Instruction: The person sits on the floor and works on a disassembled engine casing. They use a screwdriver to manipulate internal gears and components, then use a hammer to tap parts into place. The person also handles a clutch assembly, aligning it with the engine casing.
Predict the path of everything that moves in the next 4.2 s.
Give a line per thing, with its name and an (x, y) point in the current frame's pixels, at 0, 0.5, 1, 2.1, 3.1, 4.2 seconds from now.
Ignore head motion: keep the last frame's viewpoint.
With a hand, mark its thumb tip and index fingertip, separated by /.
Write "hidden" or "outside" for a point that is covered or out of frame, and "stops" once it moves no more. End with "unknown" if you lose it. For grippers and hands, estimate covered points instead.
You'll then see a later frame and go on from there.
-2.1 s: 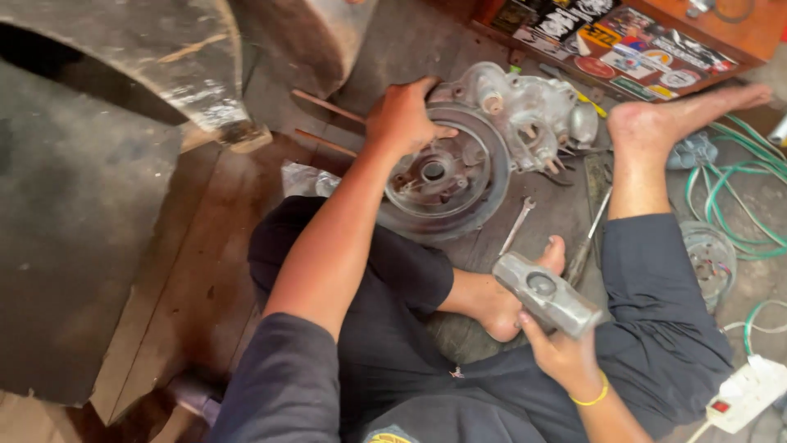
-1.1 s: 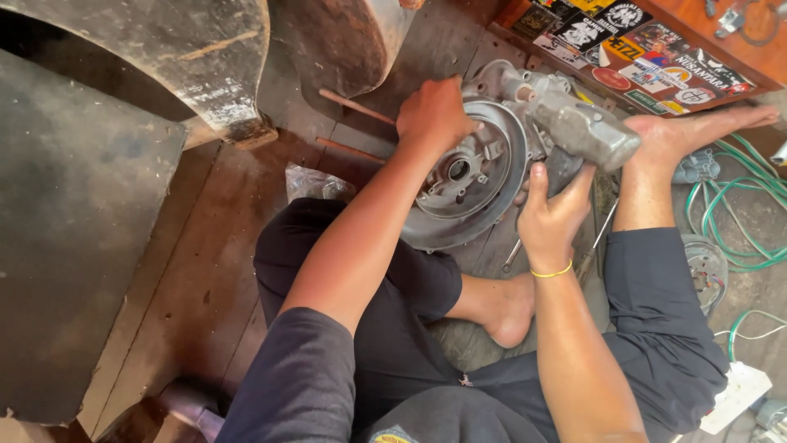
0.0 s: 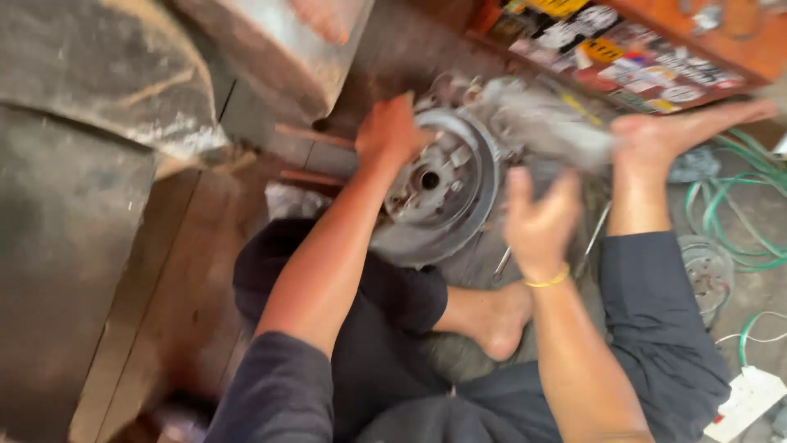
short sledgehammer with black handle: (552, 145) (524, 133) (533, 117) (609, 138) (599, 175) (526, 148)
grey metal engine casing with long studs: (453, 166) (455, 166) (452, 162) (463, 154) (464, 198) (465, 193)
left hand: (425, 134)/(408, 107) (438, 142)/(418, 105) (424, 139)/(412, 123) (438, 146)/(419, 123) (441, 159)/(431, 139) (433, 159)/(425, 138)
right hand: (513, 168)/(545, 153) (499, 159)/(518, 153) (508, 166)/(539, 148) (544, 177)/(579, 161) (557, 187)/(568, 190) (513, 182)/(528, 171)

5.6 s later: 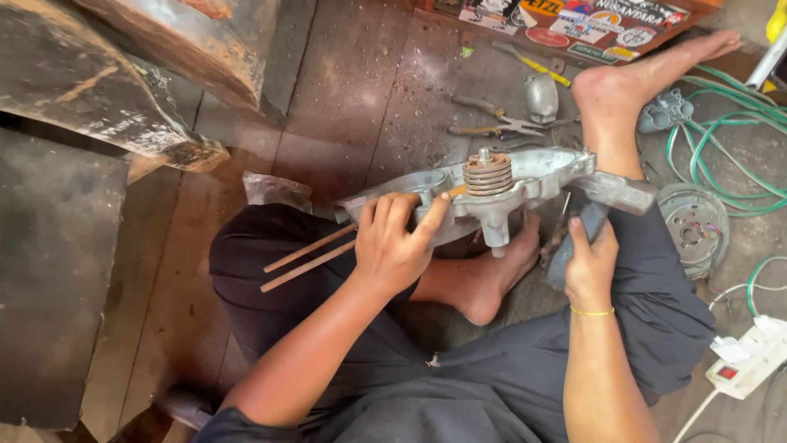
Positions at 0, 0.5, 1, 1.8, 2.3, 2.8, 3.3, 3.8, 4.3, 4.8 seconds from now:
short sledgehammer with black handle: (598, 209) (518, 255) (483, 234) (497, 249) (487, 253) (487, 253) (501, 258) (520, 210) (542, 176) (542, 176)
grey metal engine casing with long studs: (467, 197) (482, 200) (491, 178) (490, 167) (485, 158) (481, 216) (492, 216) (486, 200) (460, 219) (446, 209)
left hand: (420, 213)/(448, 192) (434, 213)/(461, 192) (428, 198)/(452, 162) (449, 209)/(437, 160) (441, 206)/(419, 150) (440, 243)/(444, 199) (452, 237)/(465, 208) (452, 225)/(449, 185) (449, 251)/(451, 232) (452, 240)/(457, 242)
right hand: (572, 218)/(574, 219) (500, 244)/(508, 226) (503, 258)/(508, 244) (517, 314)/(514, 293) (553, 262)/(555, 256) (538, 251)/(541, 229) (516, 262)/(533, 249) (519, 233)/(541, 214) (562, 241)/(577, 218) (505, 262)/(501, 224)

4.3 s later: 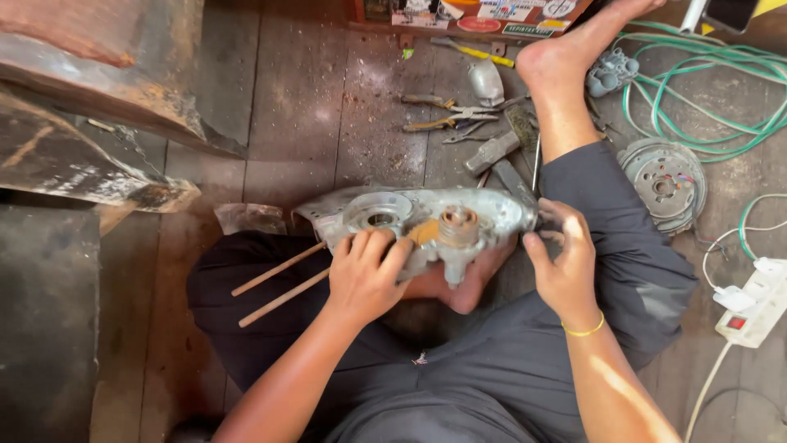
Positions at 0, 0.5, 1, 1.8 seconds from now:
grey metal engine casing with long studs: (418, 225) (398, 219) (393, 197) (385, 188)
left hand: (412, 257)/(408, 239) (405, 249)/(413, 249) (385, 217)/(390, 215) (362, 217)/(367, 206)
right hand: (524, 231)/(538, 205) (459, 263)/(460, 223) (425, 253)/(447, 229) (426, 225)/(408, 218)

